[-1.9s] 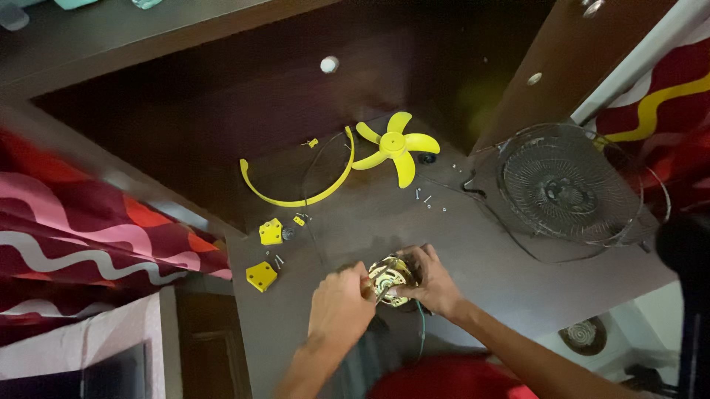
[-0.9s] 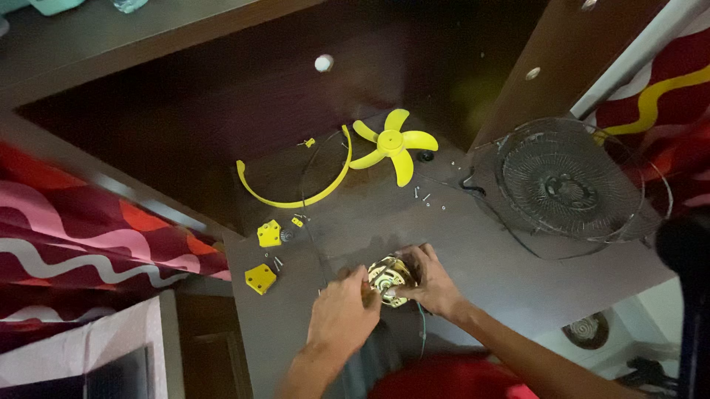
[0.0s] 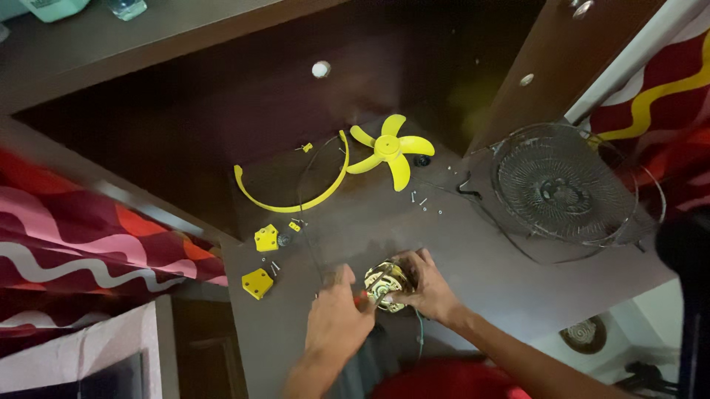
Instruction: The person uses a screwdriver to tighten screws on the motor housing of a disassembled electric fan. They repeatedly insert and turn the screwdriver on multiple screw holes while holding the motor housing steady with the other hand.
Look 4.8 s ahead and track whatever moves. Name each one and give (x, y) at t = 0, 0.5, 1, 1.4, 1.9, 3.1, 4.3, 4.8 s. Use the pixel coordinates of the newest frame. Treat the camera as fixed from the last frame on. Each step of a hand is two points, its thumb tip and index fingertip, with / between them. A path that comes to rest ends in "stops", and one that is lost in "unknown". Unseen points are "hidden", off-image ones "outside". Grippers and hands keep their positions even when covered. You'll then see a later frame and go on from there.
red-orange handled screwdriver: (363, 296) (364, 296) (363, 283) stops
left hand: (366, 297)/(352, 288) (367, 297)/(361, 294) (366, 281)/(359, 281) (360, 279)/(354, 278) (366, 283)/(368, 276) (369, 276)/(359, 272) (365, 275)/(356, 294) (366, 281)/(360, 282)

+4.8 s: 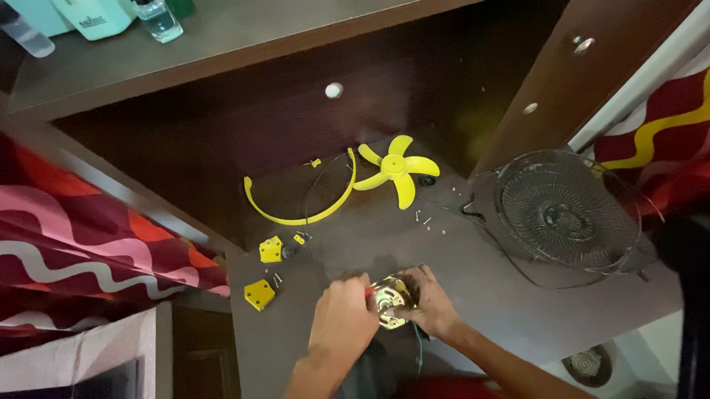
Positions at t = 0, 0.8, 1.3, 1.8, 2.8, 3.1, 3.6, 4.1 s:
left hand: (372, 292)/(365, 294) (373, 292)/(364, 300) (385, 293)/(372, 272) (376, 296)/(372, 285) (377, 295)/(376, 293) (379, 293)/(364, 288) (373, 301)/(370, 284) (371, 306)/(369, 297)

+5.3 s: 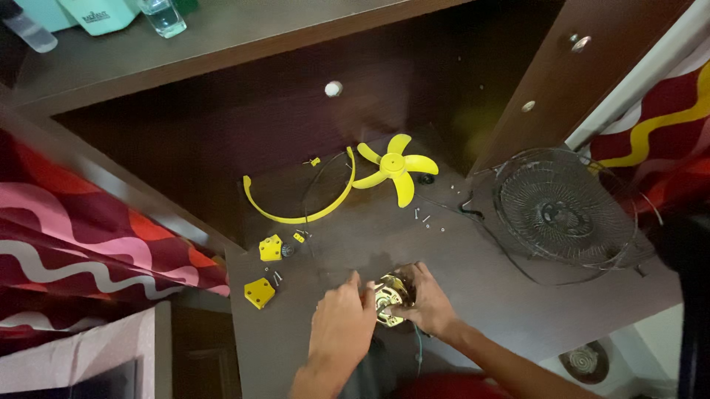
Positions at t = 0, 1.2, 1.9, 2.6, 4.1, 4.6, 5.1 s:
left hand: (372, 288)/(360, 292) (370, 295)/(369, 287) (372, 296)/(372, 286) (369, 291)/(369, 289) (372, 294)/(368, 275) (378, 278)/(360, 274) (370, 301)/(364, 292)

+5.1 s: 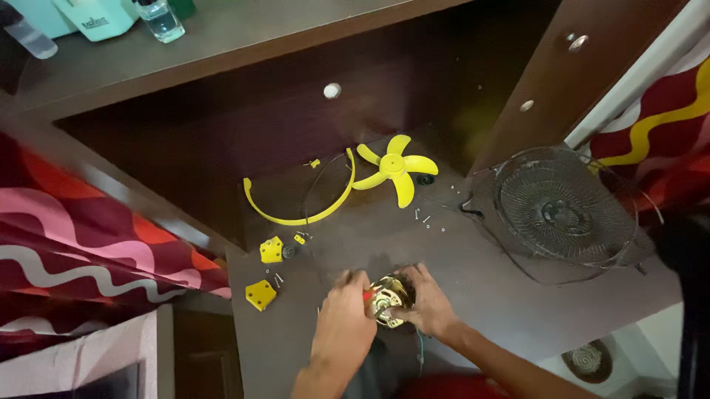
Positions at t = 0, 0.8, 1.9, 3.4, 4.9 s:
left hand: (369, 303)/(363, 293) (371, 292)/(359, 275) (369, 296)/(363, 298) (371, 292)/(363, 297) (369, 285)/(360, 295)

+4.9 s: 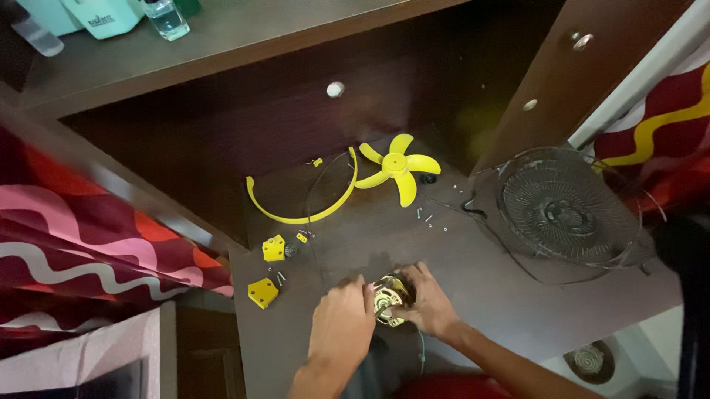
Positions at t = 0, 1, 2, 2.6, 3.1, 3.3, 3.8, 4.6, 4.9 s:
red-orange handled screwdriver: (368, 288) (368, 292) (362, 292) (364, 297) (358, 304) (354, 306) (343, 309) stops
left hand: (370, 283)/(361, 293) (373, 293)/(366, 294) (369, 290)/(361, 298) (367, 297)/(361, 301) (362, 301)/(347, 293) (357, 312)/(350, 305) (344, 318)/(338, 307) stops
right hand: (391, 315)/(398, 275) (389, 312)/(400, 275) (389, 310)/(400, 273) (389, 312)/(401, 273) (387, 313)/(394, 273) (385, 314)/(392, 273) (372, 309)/(390, 275) (437, 237)/(446, 224) (438, 237)/(440, 228)

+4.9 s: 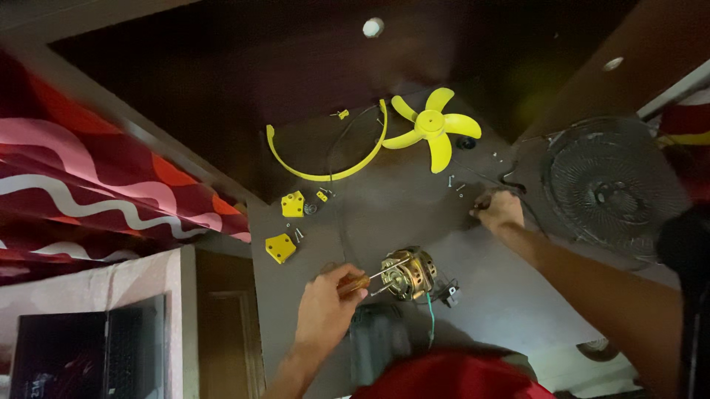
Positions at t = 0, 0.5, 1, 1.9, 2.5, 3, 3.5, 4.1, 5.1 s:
red-orange handled screwdriver: (367, 279) (367, 279) (365, 282) (367, 284) (367, 285) (362, 287) (347, 290) (343, 292) (338, 288)
small metal nut: hidden hidden (430, 250) (427, 253) (425, 254) (414, 260) (408, 262) hidden hidden
left hand: (364, 290)/(362, 276) (365, 291)/(362, 274) (366, 292)/(362, 277) (367, 296)/(365, 280) (365, 296)/(362, 283) (355, 288)/(355, 289) (349, 299)/(341, 287) (343, 299)/(337, 294) (326, 292)/(327, 294)
right hand: (473, 212)/(476, 204) (473, 216)/(474, 210) (433, 254)/(429, 253) (430, 255)/(424, 254) (428, 259)/(422, 256) (420, 267)/(417, 255) (409, 272)/(407, 259) (405, 273)/(404, 261) (403, 275)/(403, 261)

